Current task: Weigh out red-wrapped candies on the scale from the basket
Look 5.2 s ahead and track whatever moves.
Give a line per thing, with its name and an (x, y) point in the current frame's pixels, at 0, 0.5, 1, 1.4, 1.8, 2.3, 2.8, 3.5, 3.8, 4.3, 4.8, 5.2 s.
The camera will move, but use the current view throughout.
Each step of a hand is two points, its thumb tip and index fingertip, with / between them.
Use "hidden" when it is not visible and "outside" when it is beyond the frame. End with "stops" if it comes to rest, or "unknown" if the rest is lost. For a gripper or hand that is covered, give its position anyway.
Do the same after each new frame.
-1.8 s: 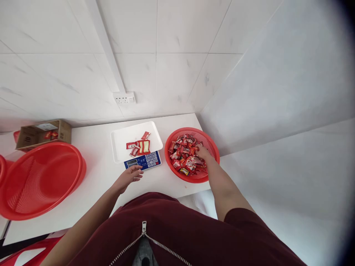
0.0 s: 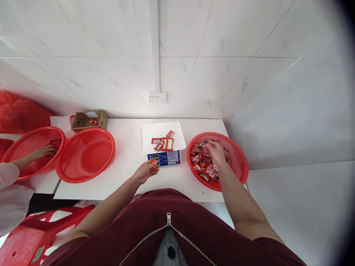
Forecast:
red plastic mesh basket: (85, 154) (85, 154) (85, 154) (85, 154) (90, 155) (111, 156) stops
small red and white candy: (159, 146) (159, 146) (159, 146) (159, 146) (159, 146) (159, 146) (159, 146) (131, 147) (121, 149) stops
red and yellow snack packet: (168, 143) (168, 143) (168, 143) (168, 143) (168, 143) (168, 143) (168, 143) (168, 143) (167, 144) (175, 143) (148, 157) (116, 157)
small orange-red candy: (155, 166) (153, 165) (164, 175) (165, 181) (164, 182) (173, 179) (179, 176) (171, 162) hidden hidden hidden hidden
left hand: (158, 162)/(157, 162) (158, 165)/(154, 164) (166, 180)/(162, 174) (141, 166)/(139, 159) (116, 163)/(115, 158) (135, 169)/(133, 162) (154, 153)/(152, 148) (135, 148)/(131, 148) (129, 155)/(126, 152) (152, 160)/(152, 160) (151, 161)/(152, 158) (120, 158)/(123, 156)
right hand: (207, 146)/(207, 143) (168, 146)/(168, 140) (161, 176)/(165, 179) (164, 177)/(167, 179) (164, 179)/(166, 181) (173, 175)/(175, 178) (179, 169)/(177, 171) (169, 154)/(170, 157) (170, 147)/(172, 152) (172, 144)/(172, 147) (150, 170)/(148, 171) (161, 166)/(159, 165)

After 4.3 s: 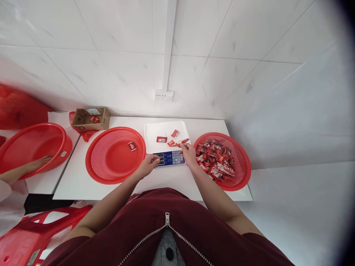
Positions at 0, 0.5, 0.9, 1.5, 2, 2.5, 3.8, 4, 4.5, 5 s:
red and yellow snack packet: (183, 143) (156, 156) (124, 155) (128, 157) stops
dark red candy with white label: (161, 139) (161, 139) (161, 139) (161, 139) (161, 139) (160, 139) (136, 146) stops
red packet with white lettering: (175, 134) (175, 134) (175, 134) (175, 134) (175, 134) (175, 134) (171, 138) (157, 151) (127, 155) (127, 155)
small bright red candy: (171, 143) (171, 143) (171, 143) (171, 143) (167, 146) hidden (125, 168) stops
left hand: (160, 159)/(160, 159) (160, 160)/(159, 157) (126, 156)/(130, 155) (145, 158)/(147, 157) (154, 159)/(154, 156) (131, 155)/(133, 153) (144, 157)/(143, 156) (154, 155)/(154, 157) (141, 154)/(143, 154) (183, 169)/(181, 166)
right hand: (180, 143)/(180, 146) (159, 169)/(156, 170) (169, 165)/(166, 165) (174, 148)/(170, 146) (166, 148)/(165, 147) (163, 142)/(161, 138) (172, 141)/(170, 142) (160, 155)/(158, 156) (175, 166)/(175, 161) (175, 161)/(173, 156)

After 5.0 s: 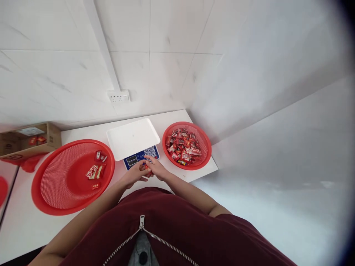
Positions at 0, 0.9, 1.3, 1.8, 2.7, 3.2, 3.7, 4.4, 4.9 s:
small orange-red candy: (145, 168) (136, 141) stops
pink and white snack packet: hidden hidden (192, 147) (148, 152) (127, 146) stops
left hand: (152, 166)/(152, 164) (139, 147)/(135, 143) (141, 154)/(139, 152) (155, 162)/(155, 163) (142, 168)/(140, 167) (142, 170)/(140, 169) (149, 167)/(146, 166) (172, 156)/(169, 152) (172, 156)/(169, 154)
right hand: (145, 161)/(143, 157) (190, 152)/(189, 143) (191, 147)/(191, 147) (149, 155)/(151, 156) (184, 158)/(182, 150) (178, 142)/(180, 133) (184, 159)/(181, 154) (176, 148)/(174, 144) (186, 141)/(185, 141)

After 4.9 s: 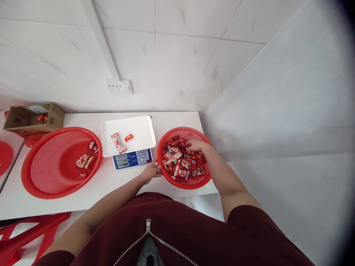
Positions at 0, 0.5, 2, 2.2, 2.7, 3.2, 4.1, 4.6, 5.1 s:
small dark red candy: hidden hidden (151, 162) (140, 159) (123, 147) (123, 147) (123, 147) hidden hidden
dark maroon candy packet: hidden hidden hidden hidden hidden (132, 148) (139, 135) stops
dark red snack packet: hidden hidden (160, 166) (150, 163) (134, 178) (131, 179) (128, 156) (124, 143) (124, 143)
left hand: (163, 165)/(161, 161) (163, 166)/(161, 162) (152, 158)/(152, 161) (137, 158)/(136, 159) (131, 169)/(133, 172) (126, 154)/(128, 149) (119, 164)/(118, 158) (100, 168)/(100, 161) (114, 175)/(116, 170)
right hand: (186, 150)/(185, 149) (174, 145)/(174, 143) (160, 156)/(155, 158) (149, 155)/(146, 157) (129, 171)/(133, 162) (127, 176)/(130, 167) (128, 159)/(129, 158) (150, 153)/(149, 149) (183, 161)/(181, 161)

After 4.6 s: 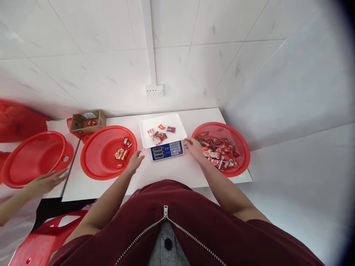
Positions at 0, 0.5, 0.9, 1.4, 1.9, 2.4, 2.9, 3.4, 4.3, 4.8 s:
red plastic mesh basket: (34, 159) (34, 159) (34, 159) (34, 159) (34, 159) (106, 157) (115, 149) stops
small red candy with white patch: hidden hidden hidden (202, 139) (169, 135) stops
left hand: (145, 155)/(142, 151) (161, 158)/(159, 156) (166, 161)/(163, 159) (165, 163)/(164, 160) (137, 154)/(131, 146) (134, 158)/(132, 148) (153, 151)/(152, 143) (164, 141)/(161, 135) (169, 149)/(167, 144) (171, 151)/(169, 147)
right hand: (185, 141)/(184, 138) (214, 149)/(211, 150) (210, 143)/(207, 141) (203, 136)/(201, 136) (182, 140)/(181, 135) (192, 154)/(194, 149) (192, 154)/(194, 149) (193, 156)/(194, 149) (205, 143)/(203, 141) (206, 142)/(203, 141)

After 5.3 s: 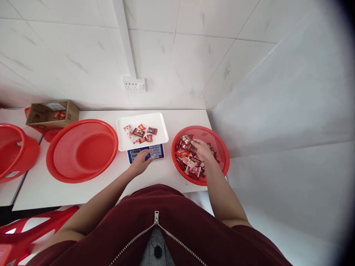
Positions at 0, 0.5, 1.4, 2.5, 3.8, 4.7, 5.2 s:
pink and white snack packet: (130, 132) (130, 132) (130, 132) (130, 132) (130, 132) (129, 134) (120, 132)
dark red printed candy packet: hidden (137, 151) (128, 164) (150, 163) (155, 161) (165, 156) (165, 158)
left hand: (154, 157)/(155, 152) (138, 147)/(142, 144) (129, 157)/(133, 157) (155, 168)/(155, 164) (127, 150)/(124, 143) (135, 144)/(136, 139) (119, 141)/(123, 140)
right hand: (190, 142)/(188, 142) (154, 140)/(156, 140) (154, 134)/(152, 131) (173, 156)/(171, 150) (155, 157)/(157, 158) (167, 155)/(167, 156) (167, 156)/(166, 157)

